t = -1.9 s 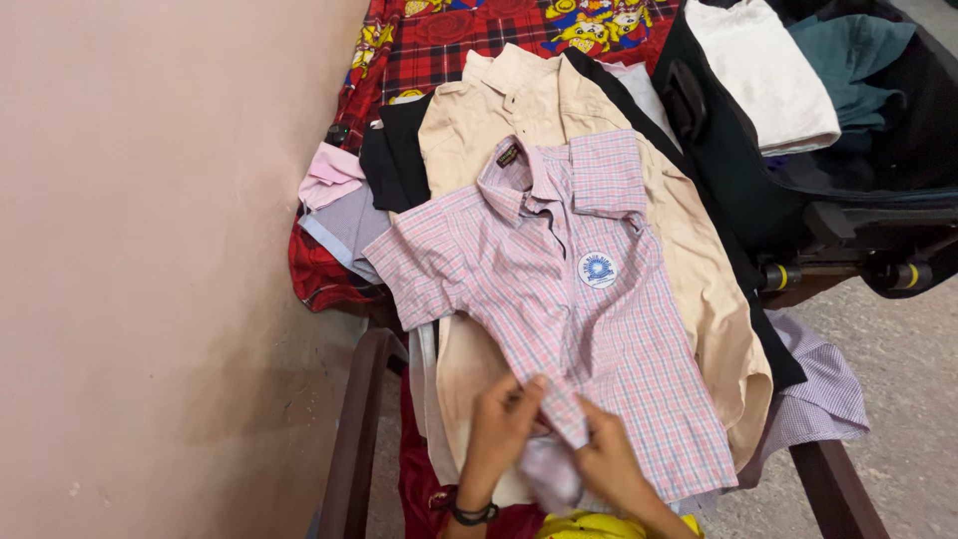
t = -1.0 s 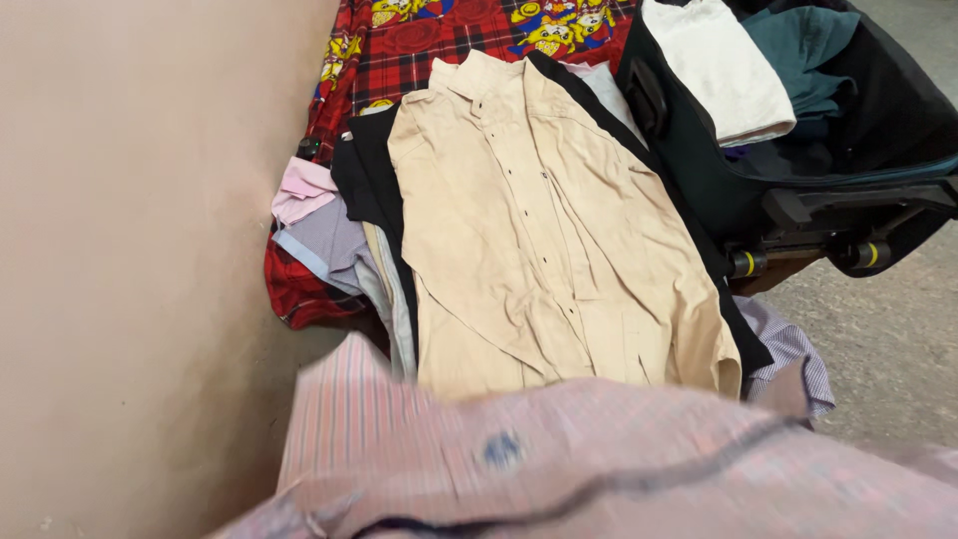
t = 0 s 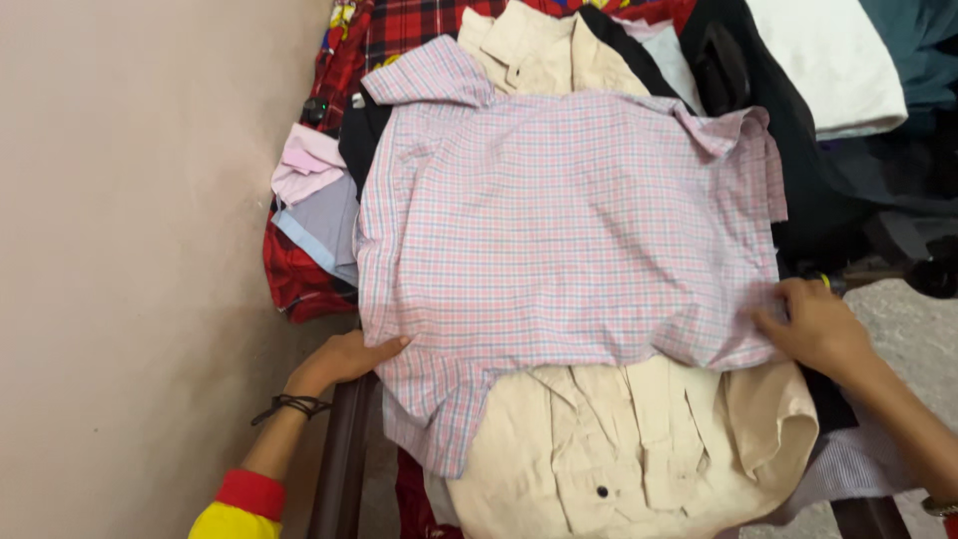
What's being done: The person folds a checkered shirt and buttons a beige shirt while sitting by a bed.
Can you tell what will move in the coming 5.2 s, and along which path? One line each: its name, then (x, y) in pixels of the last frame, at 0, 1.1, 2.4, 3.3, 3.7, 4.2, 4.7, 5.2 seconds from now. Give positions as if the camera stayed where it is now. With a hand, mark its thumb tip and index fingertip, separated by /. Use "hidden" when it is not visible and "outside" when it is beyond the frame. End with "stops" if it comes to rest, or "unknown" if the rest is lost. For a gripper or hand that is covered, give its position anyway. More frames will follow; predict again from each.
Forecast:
pink checkered shirt: (566, 240) (583, 278) (587, 244) (587, 262) (581, 273) (584, 279) (585, 274) (601, 275)
left hand: (403, 341)/(378, 339) (358, 375)/(363, 352) (392, 276)/(353, 257) (384, 326)/(348, 309) (448, 322)/(431, 271) (449, 284)/(439, 260) (474, 269)/(464, 261) (482, 283)/(457, 240)
right hand: (748, 316)/(775, 299) (883, 352)/(856, 351) (802, 314)/(805, 297) (838, 322)/(858, 279) (725, 339)/(718, 302) (675, 382)/(664, 346) (602, 333)/(602, 287) (503, 275)/(496, 247)

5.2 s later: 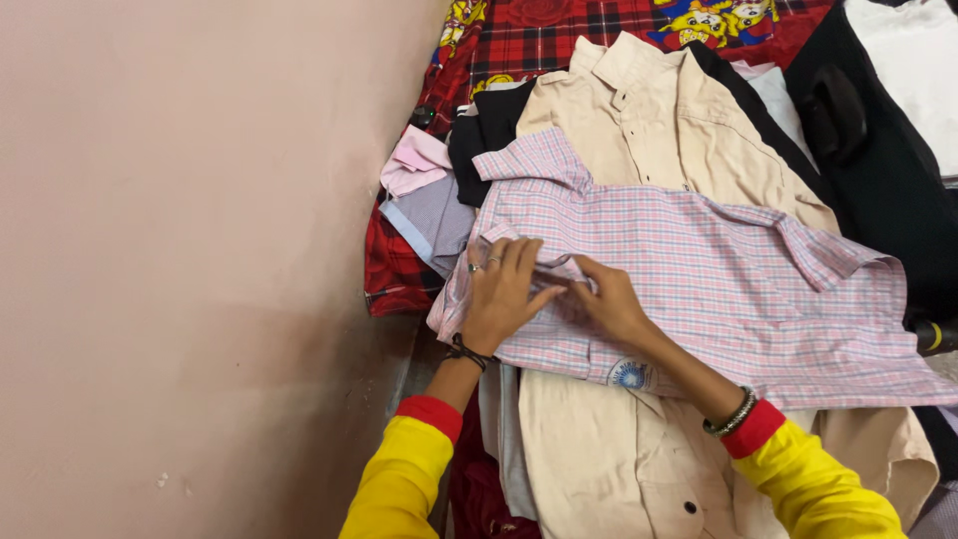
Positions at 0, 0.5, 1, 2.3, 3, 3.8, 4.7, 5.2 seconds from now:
pink checkered shirt: (671, 292) (672, 294) (679, 293) (663, 300) (636, 300) (644, 303) (647, 327) (647, 333)
left hand: (554, 289)/(535, 246) (506, 281)/(500, 279) (522, 321)/(514, 290) (545, 285)/(537, 290) (534, 183)/(522, 136) (515, 190)/(505, 164) (499, 353)/(520, 324) (553, 344)/(544, 299)
right hand: (571, 285)/(566, 258) (568, 316)/(556, 301) (582, 325)/(561, 304) (794, 293)/(809, 261) (809, 250)/(806, 243) (820, 249)/(823, 240) (881, 343)/(861, 341) (711, 349)/(715, 289)

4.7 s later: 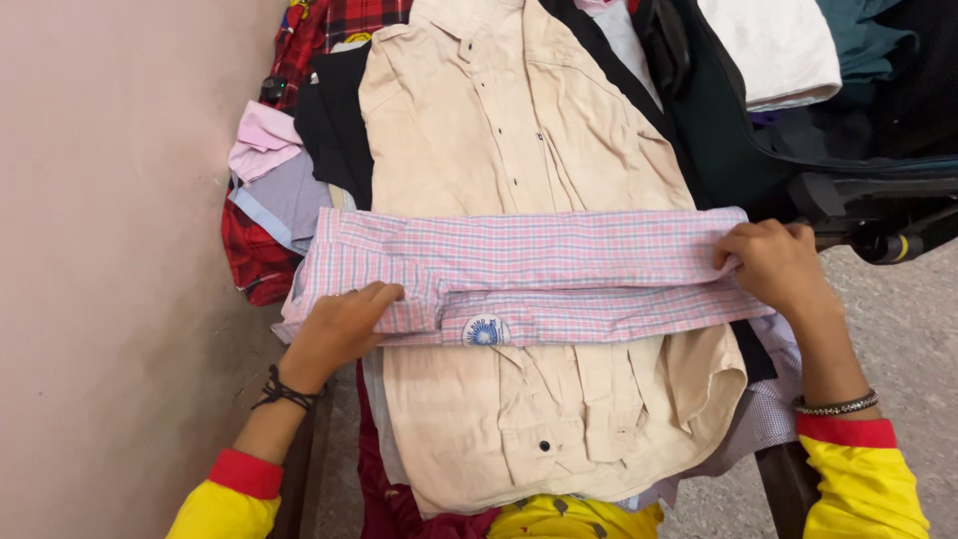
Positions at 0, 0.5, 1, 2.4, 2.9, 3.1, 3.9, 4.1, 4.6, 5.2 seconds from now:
pink checkered shirt: (527, 277) (526, 284) (526, 280) (547, 282) (555, 284) (553, 285) (545, 278) (545, 278) stops
left hand: (380, 323)/(396, 292) (433, 307)/(421, 263) (440, 314)/(412, 260) (351, 301)/(333, 290) (347, 278)/(317, 248) (364, 277)/(345, 244) (454, 313)/(434, 257) stops
right hand: (740, 264)/(724, 265) (589, 291)/(589, 231) (673, 245)/(713, 212) (445, 327)/(438, 314) (455, 301)/(456, 268) (462, 291)/(461, 260) (650, 248)/(677, 212) (724, 242)/(757, 232) (725, 239)/(759, 268) (726, 255)/(761, 253)

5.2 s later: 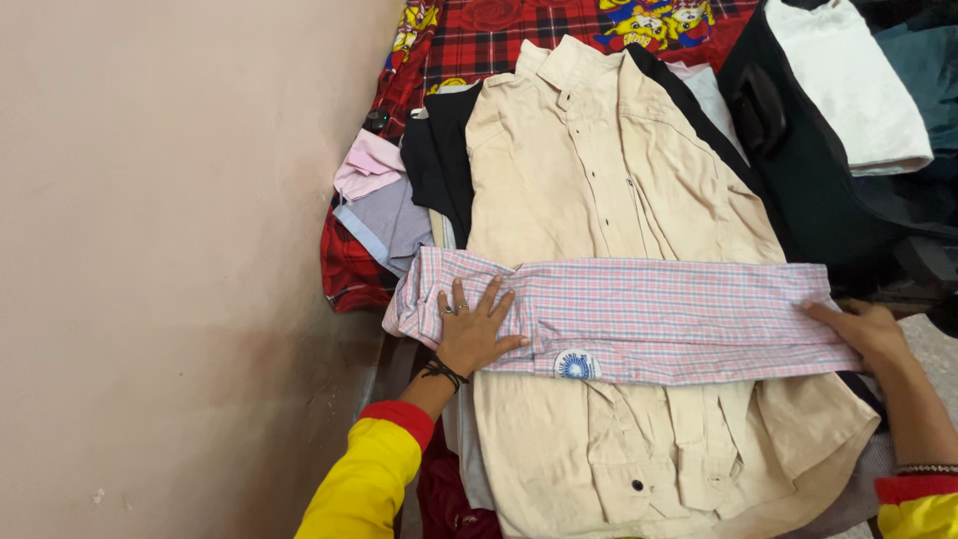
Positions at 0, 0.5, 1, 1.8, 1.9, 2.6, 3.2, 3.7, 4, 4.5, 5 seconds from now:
pink checkered shirt: (621, 320) (611, 319) (603, 321) stops
left hand: (527, 342)/(507, 293) (525, 336)/(507, 292) (550, 323)/(532, 261) (537, 351)/(524, 292) (533, 360)/(516, 301) (542, 328)/(529, 281) (541, 329)/(530, 304) (539, 327)/(530, 303) (540, 327)/(534, 302) (541, 325)/(534, 305) (565, 323)/(565, 316)
right hand: (801, 310)/(837, 311) (792, 304)/(834, 298) (782, 305)/(813, 299) (783, 300)/(822, 289) (781, 301)/(818, 293) (789, 300)/(816, 303) (783, 302)/(822, 289) (788, 300)/(815, 290) (783, 303)/(818, 283) (777, 306)/(806, 304) (773, 279)/(781, 259)

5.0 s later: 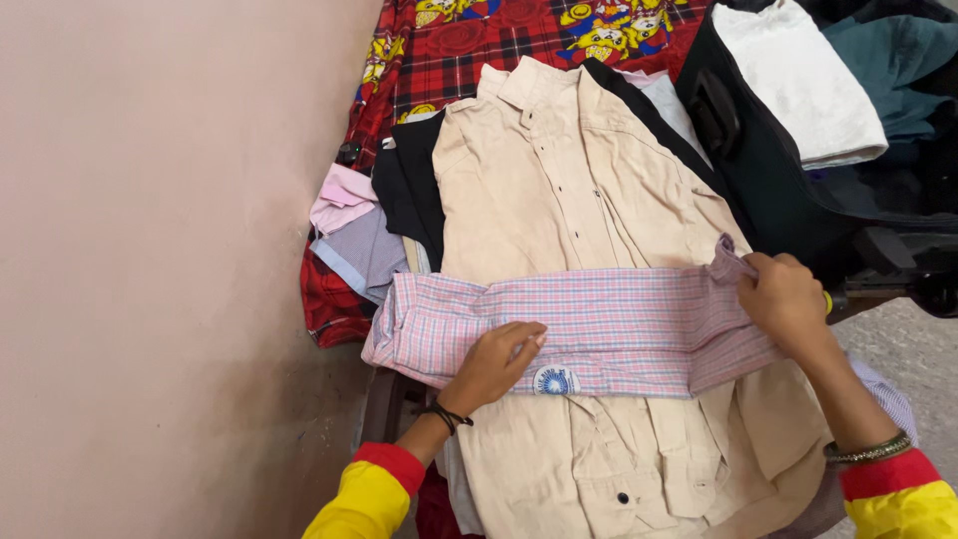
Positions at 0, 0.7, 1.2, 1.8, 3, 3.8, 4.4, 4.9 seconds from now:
pink checkered shirt: (576, 331) (534, 337) (521, 338) (521, 340) (523, 338) (559, 333) (585, 334) (551, 340)
left hand: (540, 338)/(542, 330) (592, 312)/(576, 300) (586, 323)/(557, 283) (610, 369)/(599, 337) (571, 338)/(579, 305) (663, 386)/(627, 320) (674, 360)/(652, 323) (607, 320)/(591, 292)
right hand: (747, 279)/(753, 258) (630, 318)/(621, 296) (635, 362)/(634, 331) (626, 372)/(611, 334) (642, 337)/(646, 299) (684, 344)/(676, 286) (711, 335)/(721, 257) (645, 362)/(639, 310)

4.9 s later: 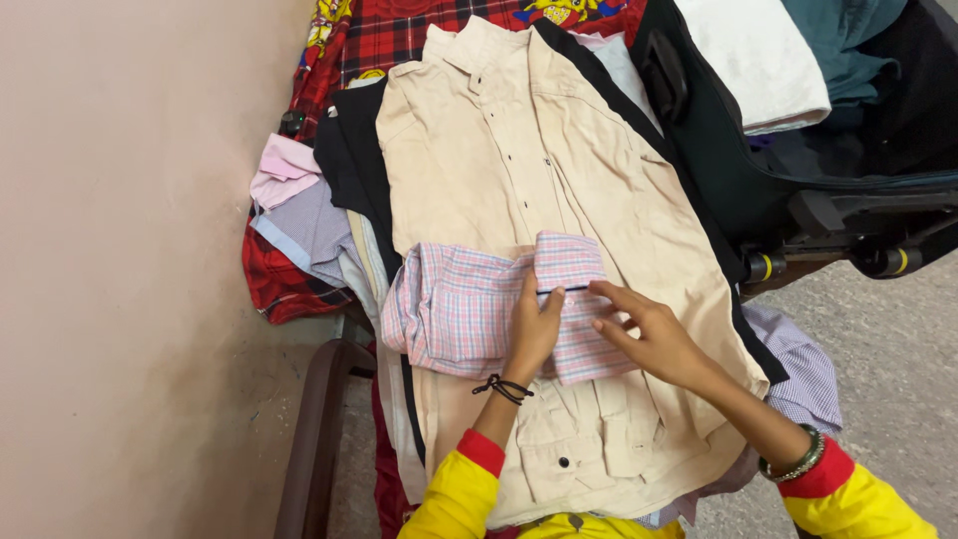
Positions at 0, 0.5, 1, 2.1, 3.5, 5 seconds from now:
left hand: (562, 288)/(546, 260) (580, 313)/(556, 270) (586, 341)/(545, 276) (591, 353)/(545, 274) (587, 345)/(545, 275) (587, 342)/(546, 277)
right hand: (596, 328)/(592, 277) (599, 330)/(579, 301) (548, 291)/(562, 249) (579, 307)/(579, 282) stops

